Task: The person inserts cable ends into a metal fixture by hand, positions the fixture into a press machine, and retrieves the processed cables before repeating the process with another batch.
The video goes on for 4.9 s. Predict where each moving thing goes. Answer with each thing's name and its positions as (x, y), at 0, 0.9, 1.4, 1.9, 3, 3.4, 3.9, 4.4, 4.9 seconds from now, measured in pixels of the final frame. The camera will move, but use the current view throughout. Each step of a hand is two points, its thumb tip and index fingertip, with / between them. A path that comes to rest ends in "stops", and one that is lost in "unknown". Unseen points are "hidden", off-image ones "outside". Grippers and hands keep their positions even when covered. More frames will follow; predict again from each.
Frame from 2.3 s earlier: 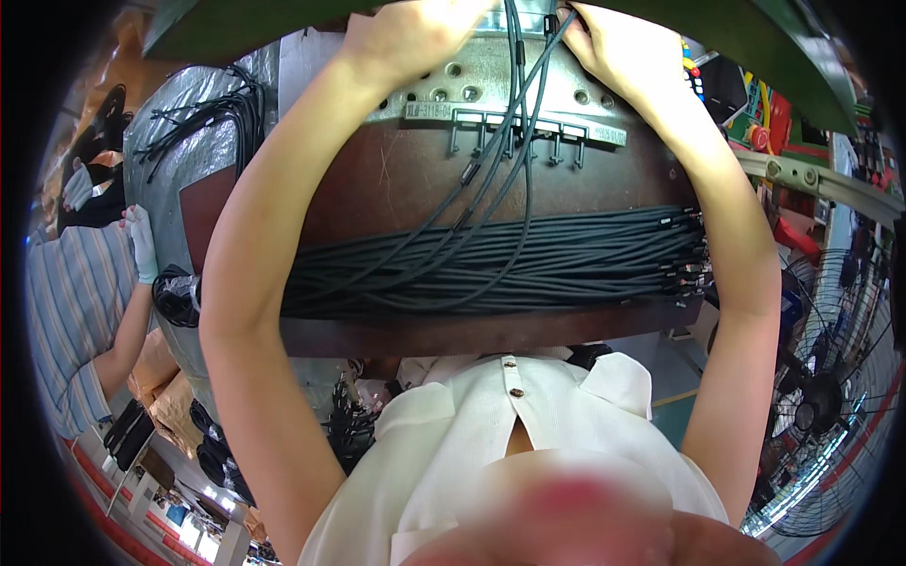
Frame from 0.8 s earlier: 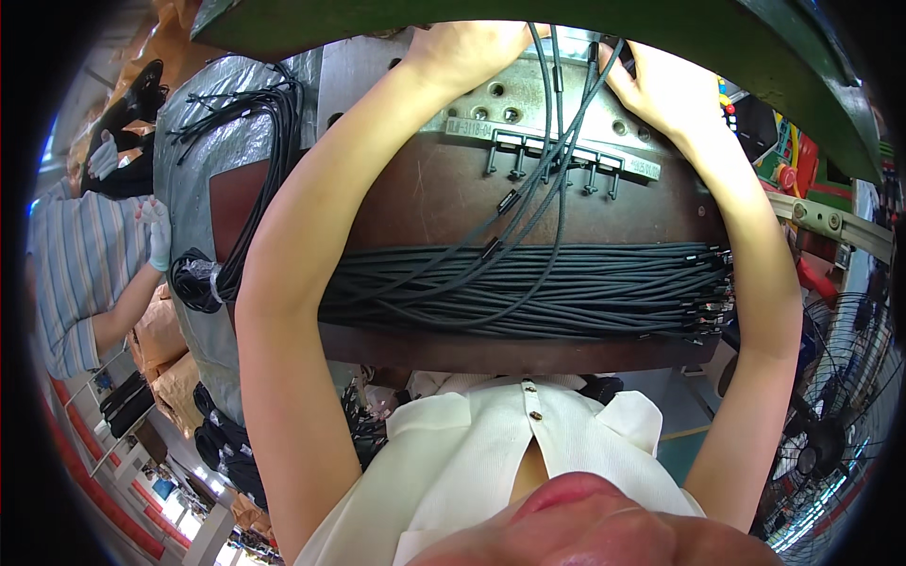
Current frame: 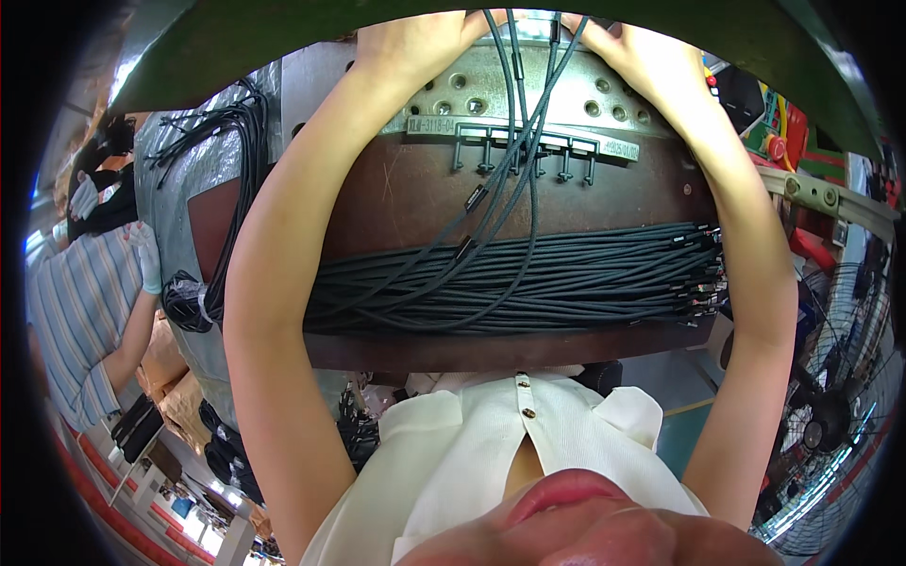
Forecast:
slotted metal fixture bar: (524, 134) (524, 134) (524, 134) (524, 134) (524, 134) (524, 134) (524, 134) (547, 145) (568, 155)
bunch of four black cables: (498, 201) (499, 196) (499, 196) (499, 196) (350, 152) (361, 176) (419, 197) stops
bunch of four black cables: hidden hidden hidden hidden hidden hidden (455, 294) (615, 322) (513, 325)
left hand: (501, 3)/outside (453, 36)/(425, 2) (396, 335)/(391, 323) (400, 313)/(394, 313) (323, 264)/(324, 232) (320, 266)/(312, 246) (466, 298)/(417, 294) (685, 317)/(669, 334) (524, 291)/(552, 294)
right hand: (565, 21)/outside (633, 78)/(632, 45) (634, 318)/(636, 312) (643, 301)/(645, 298) (634, 115)/(644, 103) (749, 281)/(779, 270) (644, 323)/(648, 308) (703, 372)/(658, 276) (594, 172)/(599, 133)

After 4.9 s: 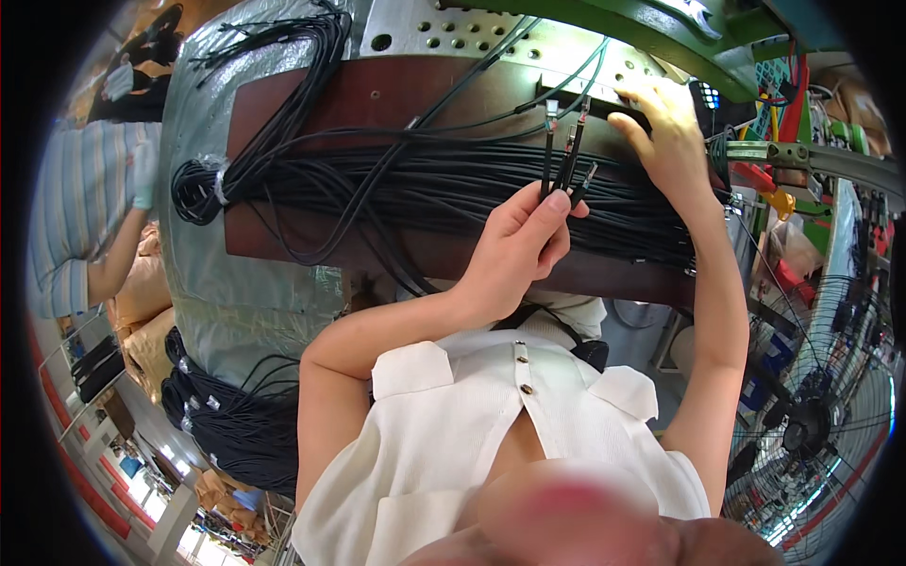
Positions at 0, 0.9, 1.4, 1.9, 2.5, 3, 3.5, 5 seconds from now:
slotted metal fixture bar: (595, 105) (571, 152) (554, 151) (559, 148) (562, 149) (599, 153) (572, 154) (602, 150)
bunch of four black cables: (474, 108) (474, 108) (474, 108) (474, 108) (474, 108) (474, 108) (474, 108) (538, 114)
bunch of four black cables: (538, 226) (514, 271) (507, 252) (520, 267) (534, 269) (560, 269) (565, 262) (546, 284)
left hand: (554, 190)/(575, 205) (548, 214)/(563, 240) (505, 182)/(544, 184) (544, 203)/(568, 236) (540, 185)/(567, 222) (599, 226)/(601, 265) (600, 211)/(607, 255) (592, 19)/(606, 41)
right hand: (613, 122)/(619, 96) (573, 197)/(566, 182) (577, 157)/(577, 147) (595, 162)/(592, 143) (589, 159)/(584, 143) (625, 167)/(629, 156) (616, 162)/(626, 157) outside

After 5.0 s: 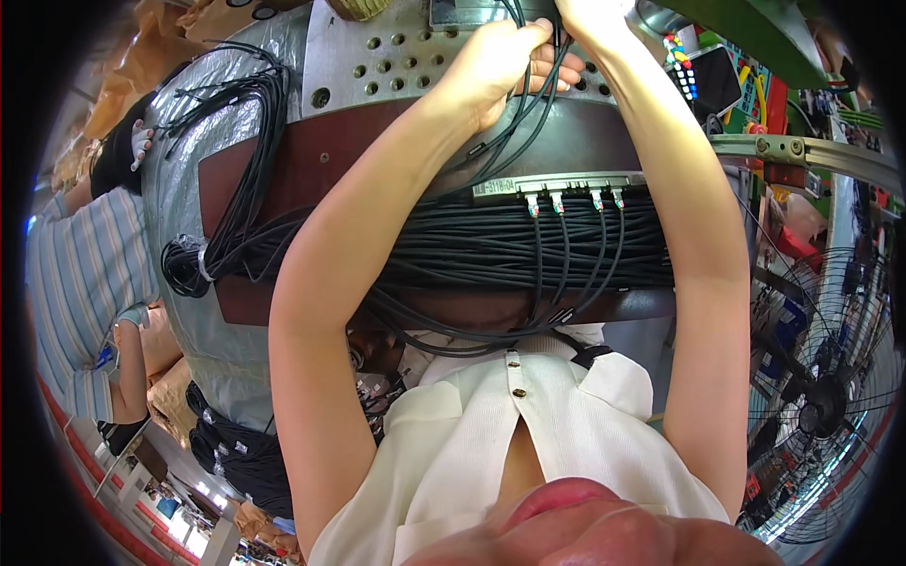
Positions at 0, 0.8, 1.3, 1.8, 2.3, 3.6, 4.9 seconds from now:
slotted metal fixture bar: (558, 183) (558, 183) (558, 183) (558, 183) (541, 171) hidden hidden
slotted metal fixture bar: hidden hidden (550, 13) (519, 63) (531, 80) stops
bunch of four black cables: (503, 139) (487, 129) (529, 176) (149, 161) (194, 134) hidden hidden
bunch of four black cables: (531, 325) (531, 325) (531, 325) (531, 325) (540, 282) (497, 155) (495, 148)
left hand: (545, 21)/(566, 43) (533, 17)/(558, 31) (555, 92)/(582, 119) (91, 198)/(107, 203) (530, 207)/(539, 231) outside (395, 303)/(387, 288)
right hand: outside outside (579, 44)/(584, 29) (560, 88)/(570, 60) (588, 157)/(572, 140) (579, 8)/(583, 6) (629, 296)/(638, 278)

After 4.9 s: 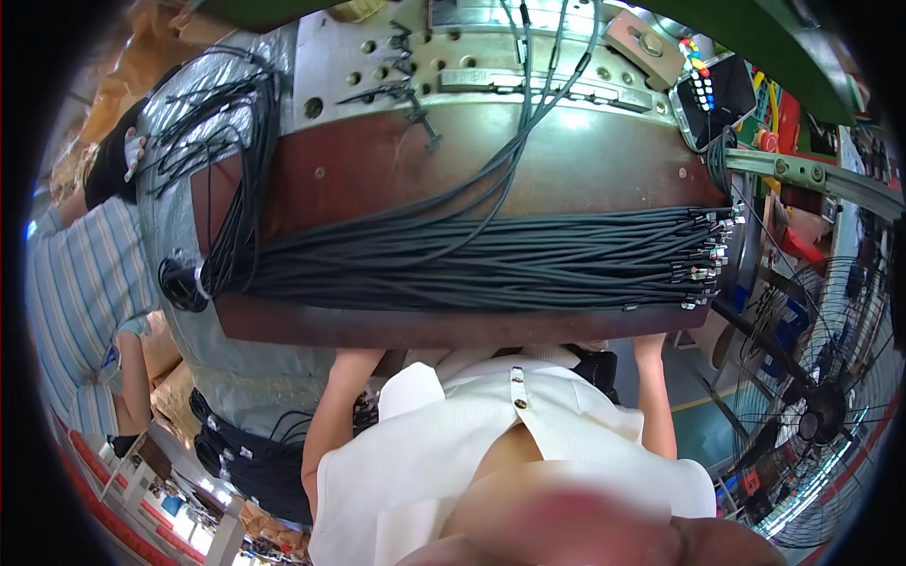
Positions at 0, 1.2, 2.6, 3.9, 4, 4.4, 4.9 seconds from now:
slotted metal fixture bar: (545, 86) (545, 86) (569, 134) (602, 162) (602, 162) (552, 228) (561, 224)
bunch of four black cables: (507, 163) (507, 163) (422, 177) (461, 189) stops
bunch of four black cables: hidden hidden hidden (558, 305) (537, 293) (515, 288) (521, 290)
left hand: (393, 315)/(385, 300) (532, 392)/(548, 340) (287, 270)/(281, 255) (609, 304)/(623, 304) (577, 285)/(597, 292) (519, 257)/(551, 276) (542, 266)/(534, 254)
right hand: (632, 302)/(642, 283) (579, 150)/(530, 123) (585, 129)/(577, 110) (614, 249)/(615, 227) (592, 218)/(587, 182) (573, 238)/(577, 205) (562, 236)/(556, 243)

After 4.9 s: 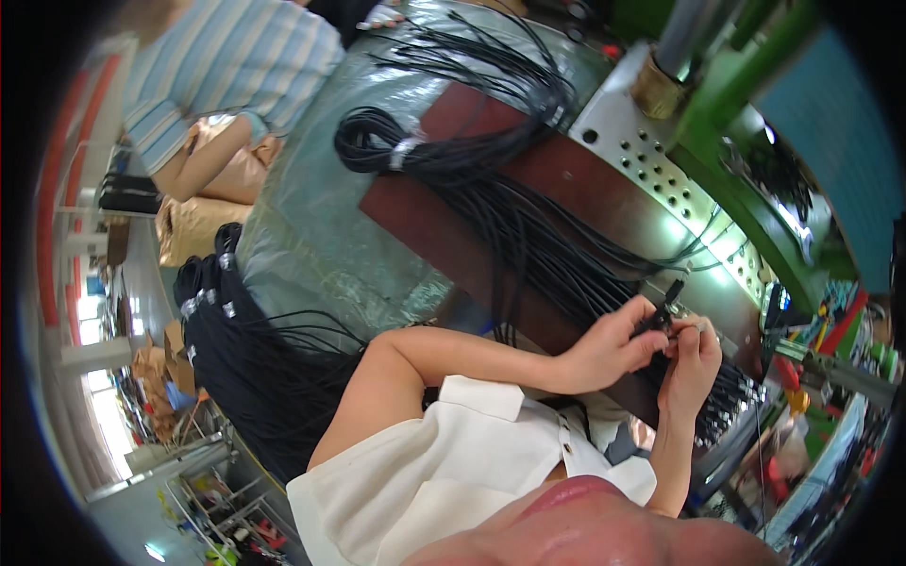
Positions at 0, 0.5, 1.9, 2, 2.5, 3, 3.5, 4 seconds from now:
bunch of four black cables: (630, 260) (630, 260) (630, 260) (630, 260) (630, 260) (630, 260) (630, 260) (686, 249)
bunch of four black cables: (637, 344) (645, 354) (606, 370) (617, 387) (631, 393) (632, 406) (628, 421) (610, 413)
left hand: (662, 335)/(657, 327) (669, 342)/(662, 359) (656, 286)/(665, 323) (668, 320)/(667, 358) (676, 358)/(669, 364) (691, 391)/(668, 420) (671, 408)/(661, 412) (748, 199)/(750, 225)
right hand: (686, 324)/(672, 329) (695, 326)/(704, 306) (691, 321)/(704, 316) (688, 324)/(698, 323) (723, 338)/(730, 330) (719, 345)/(728, 334) (717, 348)/(722, 346) (776, 244)/(781, 226)

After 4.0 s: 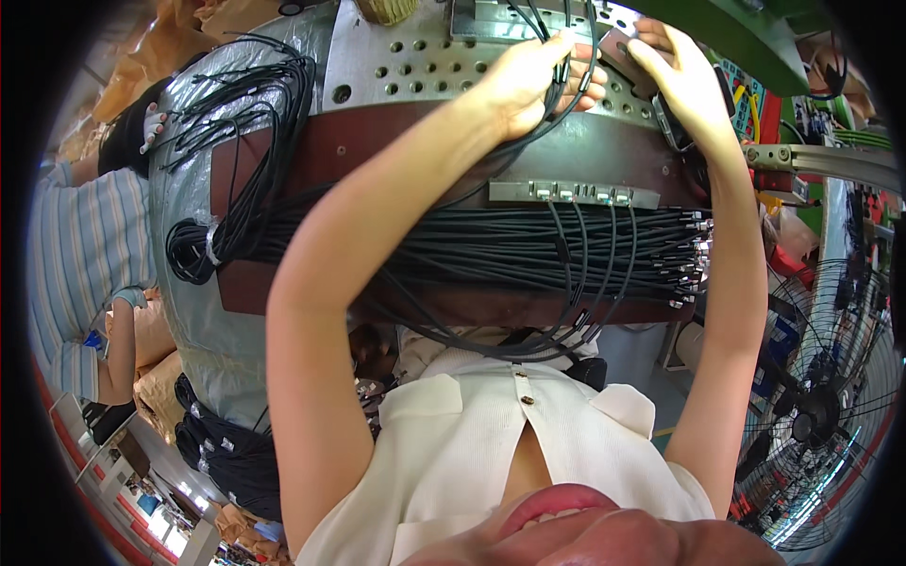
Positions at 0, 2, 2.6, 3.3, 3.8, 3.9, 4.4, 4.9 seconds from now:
bunch of four black cables: (552, 337) (510, 187) (513, 197) (496, 189) (496, 189) (496, 189) (496, 189) (462, 166)
black plastic runner scrap: hidden (537, 139) (537, 139) (537, 139) (537, 139) (537, 139) (537, 139) (626, 158)
left hand: (560, 26)/(586, 50) (525, 13)/(516, 10) (523, 13)/(523, 1) (392, 337)/(391, 326) (391, 296)/(387, 288) (392, 292)/(388, 284) (498, 386)/(514, 339) (428, 243)/(435, 192)
right hand: (631, 51)/(627, 29) (590, 17)/(590, 3) (586, 17)/(597, 9) (684, 308)/(701, 293) (635, 300)/(645, 281) (635, 297)/(642, 280) (618, 320)/(611, 299) (657, 180)/(664, 161)

